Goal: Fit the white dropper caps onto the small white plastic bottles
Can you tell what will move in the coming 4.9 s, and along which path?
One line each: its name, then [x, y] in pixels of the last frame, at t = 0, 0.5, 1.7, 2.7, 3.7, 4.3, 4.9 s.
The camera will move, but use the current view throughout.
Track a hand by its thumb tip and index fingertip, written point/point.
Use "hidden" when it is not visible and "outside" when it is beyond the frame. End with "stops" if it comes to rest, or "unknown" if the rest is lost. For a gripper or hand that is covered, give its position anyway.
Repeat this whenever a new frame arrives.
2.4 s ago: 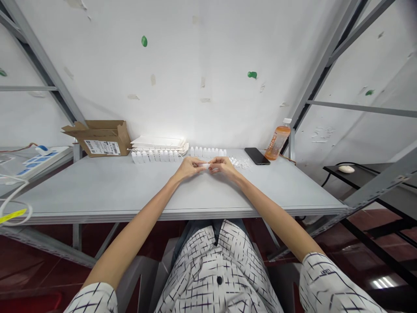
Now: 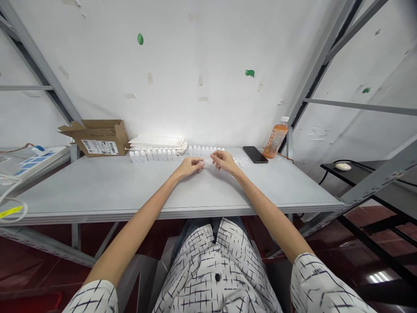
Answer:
white dropper cap: hidden [228, 158] [211, 165] [211, 167] stops
right hand: [211, 156]/[212, 159] [228, 158]/[226, 157] [211, 163]/[214, 162] [208, 165]/[210, 167] [207, 159]/[212, 171] [206, 164]/[211, 169] [205, 165]/[212, 170]

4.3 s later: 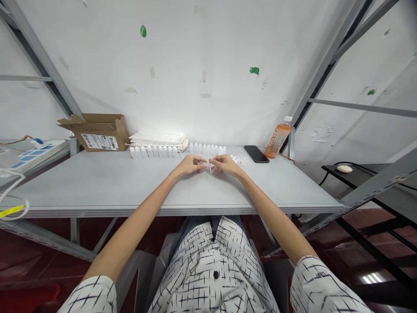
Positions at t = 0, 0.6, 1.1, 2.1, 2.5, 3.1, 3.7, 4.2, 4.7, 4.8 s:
white dropper cap: [210, 166] [210, 167] [210, 164] [210, 164] [210, 162] [211, 161] [209, 161] [204, 156] stops
left hand: [209, 167]/[208, 164] [208, 168]/[207, 162] [209, 166]/[207, 162] [208, 169]/[208, 165] [211, 165]/[206, 170] [210, 163]/[206, 164] [210, 167]/[208, 160] [206, 163]/[202, 157] stops
right hand: [207, 161]/[212, 167] [207, 162]/[213, 168] [207, 161]/[213, 169] [206, 160]/[216, 168] [207, 158]/[215, 166] [210, 152]/[213, 163] [207, 163]/[211, 164] stops

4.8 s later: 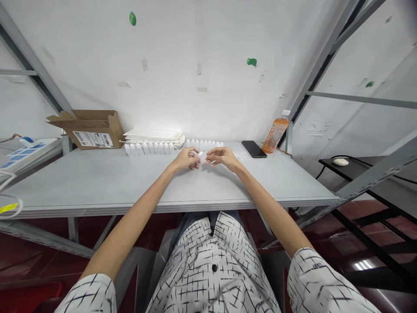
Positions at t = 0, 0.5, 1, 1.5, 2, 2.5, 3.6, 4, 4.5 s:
white dropper cap: [201, 153] [205, 156] [207, 156] [207, 157] [207, 158] [207, 157] [207, 159] stops
left hand: [203, 160]/[199, 154] [204, 162]/[202, 159] [208, 156]/[204, 161] [208, 156]/[205, 161] [207, 156]/[205, 161] [207, 156]/[204, 161] [207, 159]/[204, 164] stops

